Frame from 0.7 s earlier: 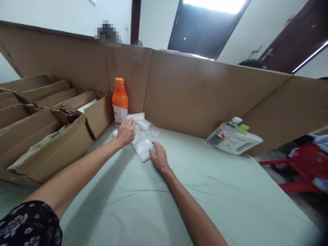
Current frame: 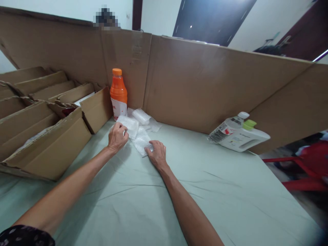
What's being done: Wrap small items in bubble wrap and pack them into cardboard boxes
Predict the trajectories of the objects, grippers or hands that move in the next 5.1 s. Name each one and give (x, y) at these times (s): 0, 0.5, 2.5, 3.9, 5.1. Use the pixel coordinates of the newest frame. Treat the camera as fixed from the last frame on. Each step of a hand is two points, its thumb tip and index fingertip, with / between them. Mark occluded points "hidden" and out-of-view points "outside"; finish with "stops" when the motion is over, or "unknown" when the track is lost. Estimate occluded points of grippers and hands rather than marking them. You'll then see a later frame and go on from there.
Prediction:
cardboard box with snack packets: (49, 147) (49, 147) (85, 172) (85, 174) (108, 172)
short bubble wrap piece: hidden hidden hidden (143, 140) (198, 159)
long bubble wrap strip: (142, 143) (143, 142) (147, 145) (202, 194) (202, 194)
left hand: (125, 132)/(127, 131) (128, 138)/(130, 129) (80, 203)/(70, 191) (83, 205)/(70, 196) (95, 191)/(89, 181)
right hand: (147, 148)/(148, 143) (151, 143)/(150, 140) (155, 163)/(147, 152) (147, 147)/(146, 139) (141, 205)/(147, 174)

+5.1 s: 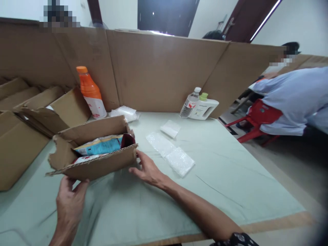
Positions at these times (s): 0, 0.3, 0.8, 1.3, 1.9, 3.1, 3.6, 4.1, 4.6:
cardboard box with snack packets: (95, 152) (121, 127) (118, 127) stops
short bubble wrap piece: (170, 129) (170, 129) (170, 129) (169, 130) (168, 132) (172, 143) (157, 157) (143, 177) (143, 194)
long bubble wrap strip: (171, 152) (171, 152) (163, 146) (169, 133) (151, 130) stops
left hand: (90, 174)/(83, 169) (111, 144)/(105, 138) (111, 180)/(110, 170) (116, 177)/(118, 170) (117, 178)/(120, 172) (107, 146)/(90, 135) (120, 194)/(120, 181) (131, 201)/(132, 181) (130, 221)/(134, 200)
right hand: (130, 172)/(131, 151) (142, 146)/(143, 135) (171, 156)/(170, 152) (173, 134)/(172, 133) (170, 135)/(170, 131) (151, 143)/(152, 131) (160, 171)/(157, 165) (149, 186)/(150, 176) (153, 217)/(149, 215)

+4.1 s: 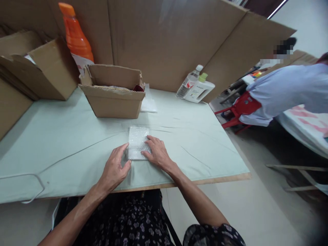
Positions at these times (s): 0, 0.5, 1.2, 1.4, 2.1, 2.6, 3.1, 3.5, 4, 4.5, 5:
short bubble wrap piece: (138, 143) (139, 153) (138, 155) (135, 158) (129, 160) (128, 170) (136, 154) (132, 83) (116, 92) (118, 92) (118, 90)
left hand: (127, 159)/(128, 144) (126, 172)/(131, 158) (130, 172)/(133, 159) (128, 166)/(131, 155) (117, 168)/(109, 156) (121, 167)/(117, 155) (114, 133)/(110, 119) (100, 105)/(103, 95) (100, 107)/(102, 99) (99, 105)/(95, 91) (96, 104)/(81, 91)
right hand: (143, 151)/(144, 144) (145, 170)/(142, 169) (142, 169)/(138, 167) (144, 170)/(140, 164) (134, 162)/(131, 161) (133, 169)/(135, 157) (141, 153)/(140, 151) (141, 90)/(141, 88) (126, 94)/(124, 94) (123, 90)/(120, 90) (152, 85)/(150, 84)

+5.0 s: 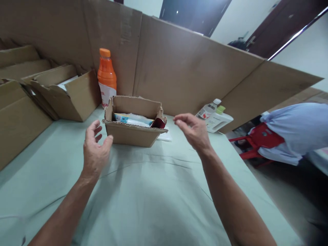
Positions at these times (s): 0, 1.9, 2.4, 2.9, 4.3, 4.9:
cardboard box with snack packets: (134, 124) hidden hidden (244, 144) stops
cardboard box with white carton: (72, 94) (72, 94) (72, 94) (72, 94) (73, 95) (34, 172)
left hand: (112, 135)/(101, 120) (171, 180)/(163, 157) (165, 197)/(170, 187) (163, 197)/(170, 189) (65, 88)/(62, 90) (6, 231)/outside

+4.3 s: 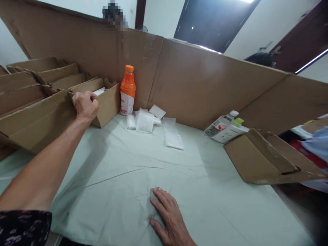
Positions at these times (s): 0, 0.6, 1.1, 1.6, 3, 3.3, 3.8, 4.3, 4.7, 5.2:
cardboard box with white carton: (100, 103) (78, 161) (90, 154) (152, 140) (148, 133) stops
long bubble wrap strip: (173, 134) (173, 134) (173, 134) (173, 134) (175, 168) (175, 182) (172, 183) (170, 190) (168, 189) (169, 203)
left hand: (96, 97)/(93, 98) (57, 204)/(24, 190) (89, 180)/(71, 163) unknown
right hand: (152, 219)/(149, 199) (155, 191)/(152, 175) (128, 167)/(132, 145) (168, 162)/(170, 147) (183, 194)/(178, 189) (186, 206)/(183, 192) (179, 203)/(178, 194) (181, 223)/(174, 215) (176, 226)/(170, 216) (173, 238)/(170, 223)

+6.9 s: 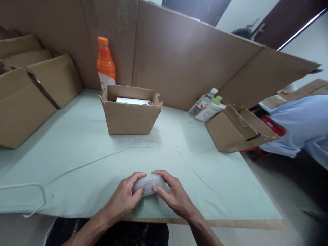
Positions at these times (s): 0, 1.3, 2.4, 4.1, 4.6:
cardboard box with white carton: (131, 111) (126, 112) (131, 110) (151, 144) (278, 194)
long bubble wrap strip: (149, 184) (109, 93) (110, 100) (110, 100) hidden
left hand: (141, 189)/(147, 176) (107, 110)/(109, 108) (111, 118)/(106, 107) (139, 160)/(135, 143) (222, 194)/(226, 176)
right hand: (154, 183)/(151, 175) (115, 86)/(116, 85) (139, 88)/(137, 89) (177, 176)/(193, 138) (292, 217)/outside

